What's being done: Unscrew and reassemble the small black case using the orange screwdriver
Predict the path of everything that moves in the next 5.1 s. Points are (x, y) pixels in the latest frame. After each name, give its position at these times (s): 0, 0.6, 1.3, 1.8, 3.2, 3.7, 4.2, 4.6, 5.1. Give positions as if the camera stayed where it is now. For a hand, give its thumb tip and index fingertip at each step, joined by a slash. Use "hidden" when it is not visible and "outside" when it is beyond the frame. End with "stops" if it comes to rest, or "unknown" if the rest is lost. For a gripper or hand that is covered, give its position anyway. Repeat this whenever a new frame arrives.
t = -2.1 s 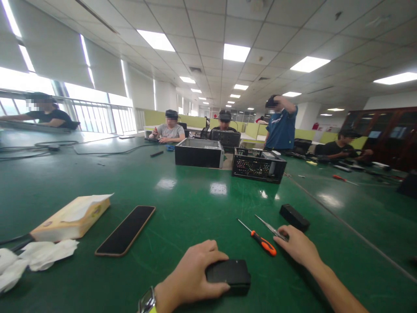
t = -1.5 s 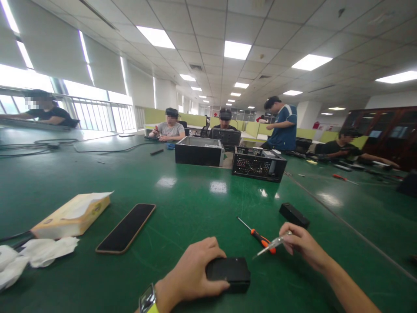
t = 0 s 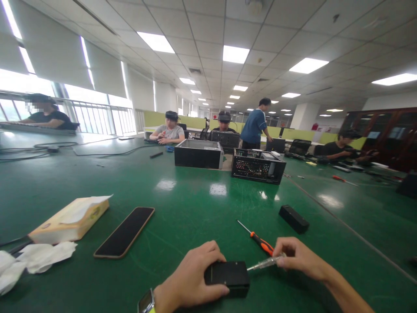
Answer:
small black case: (227, 277) (227, 277) (228, 278) (228, 279) (282, 221) (318, 226) stops
small black case: (294, 218) (294, 218) (294, 218) (294, 218) (294, 218) (294, 218) (293, 220) (292, 220) (254, 236)
clear tester screwdriver: (267, 263) (256, 272) (267, 247) (272, 234) (270, 239) stops
left hand: (229, 295)/(226, 270) (228, 295)/(225, 269) (227, 298)/(225, 269) (228, 302)/(227, 269) (219, 252)/(217, 237) (216, 253)/(216, 244) (247, 285)/(238, 287) (247, 286)/(241, 288) (229, 262)/(226, 229)
right hand: (275, 264)/(275, 261) (267, 281)/(267, 278) (276, 254)/(275, 257) (275, 235)/(272, 238) (286, 225)/(288, 219) (316, 224)/(328, 227) (294, 217)/(302, 216) (295, 221)/(303, 218) (261, 243)/(259, 227)

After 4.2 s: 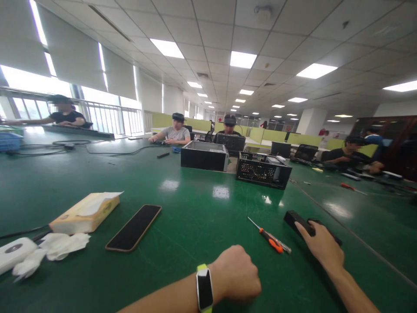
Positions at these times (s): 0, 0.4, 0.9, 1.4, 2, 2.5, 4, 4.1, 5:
small black case: (299, 223) (298, 224) (262, 235) (235, 263) stops
left hand: (250, 286)/(242, 287) (250, 288)/(245, 289) (234, 262)/(231, 230) (234, 277)/(232, 257) (235, 274)/(231, 259) (236, 273)/(231, 257) (234, 277)/(231, 258) stops
right hand: (300, 222)/(307, 222) (300, 227)/(309, 224) (265, 246)/(264, 230) (256, 256)/(252, 244) (269, 240)/(268, 240) (271, 236)/(270, 238) (285, 229)/(276, 229) (284, 230)/(276, 229) (270, 237)/(263, 230)

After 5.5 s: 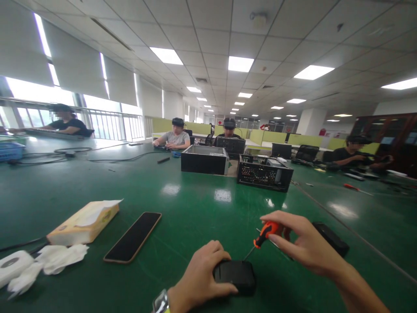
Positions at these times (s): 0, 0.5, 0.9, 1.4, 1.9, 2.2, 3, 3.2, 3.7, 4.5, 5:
right hand: (269, 234)/(260, 223) (266, 239)/(259, 227) (264, 240)/(258, 227) (268, 238)/(258, 226) (267, 232)/(260, 224) (268, 231)/(261, 221) (261, 235)/(267, 232) (262, 234)/(268, 233) (263, 232)/(269, 234) (263, 232)/(269, 233) (264, 236)/(260, 225)

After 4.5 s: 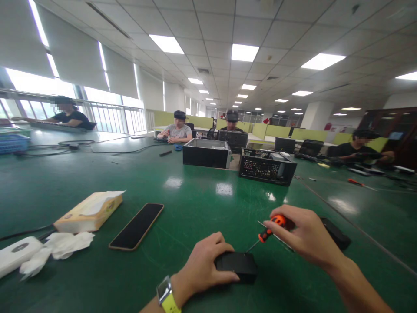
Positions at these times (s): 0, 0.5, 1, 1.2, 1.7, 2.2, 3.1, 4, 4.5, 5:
orange-handled screwdriver: (264, 236) (265, 240) (264, 236) (266, 239) (265, 235) (268, 236) (258, 246) (254, 249) (243, 228) (243, 233)
right hand: (266, 224)/(272, 225) (267, 228)/(263, 217) (270, 227)/(263, 218) (270, 230)/(263, 219) (269, 224)/(265, 217) (269, 223)/(271, 229) (260, 228)/(263, 235) (264, 245)/(258, 235) (251, 230)/(252, 229) (283, 240)/(284, 239)

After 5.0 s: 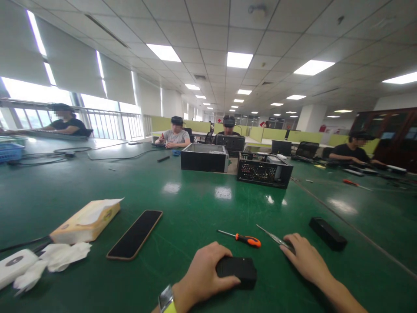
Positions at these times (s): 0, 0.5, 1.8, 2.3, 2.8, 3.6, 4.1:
clear tester screwdriver: (277, 240) (268, 278) (267, 269) (265, 270) (266, 265) (272, 259) (278, 259)
right hand: (282, 243)/(282, 242) (284, 280)/(285, 281) (280, 277)/(284, 281) (281, 279)/(285, 283) (280, 272)/(285, 275) (281, 270)/(284, 273) (242, 287)/(236, 253)

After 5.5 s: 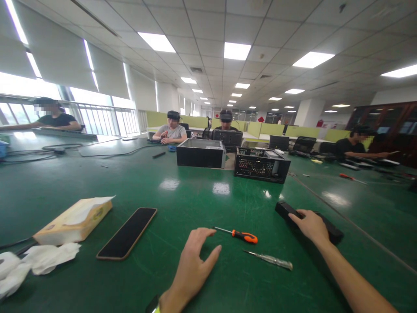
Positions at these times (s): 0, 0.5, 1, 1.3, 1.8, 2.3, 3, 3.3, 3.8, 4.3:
small black case: (331, 230) (313, 227) (283, 224) (234, 273) (231, 274) (228, 272) (228, 270) (227, 273) stops
orange-handled screwdriver: (238, 234) (238, 234) (238, 234) (238, 234) (237, 235) (273, 232) (264, 232) (263, 233) (264, 233) (259, 239)
left hand: (217, 245)/(218, 233) (217, 246)/(218, 235) (225, 256)/(223, 232) (233, 282)/(231, 259) (236, 283)/(227, 261) (229, 283)/(222, 264) (232, 282)/(226, 260) (231, 281)/(228, 260) stops

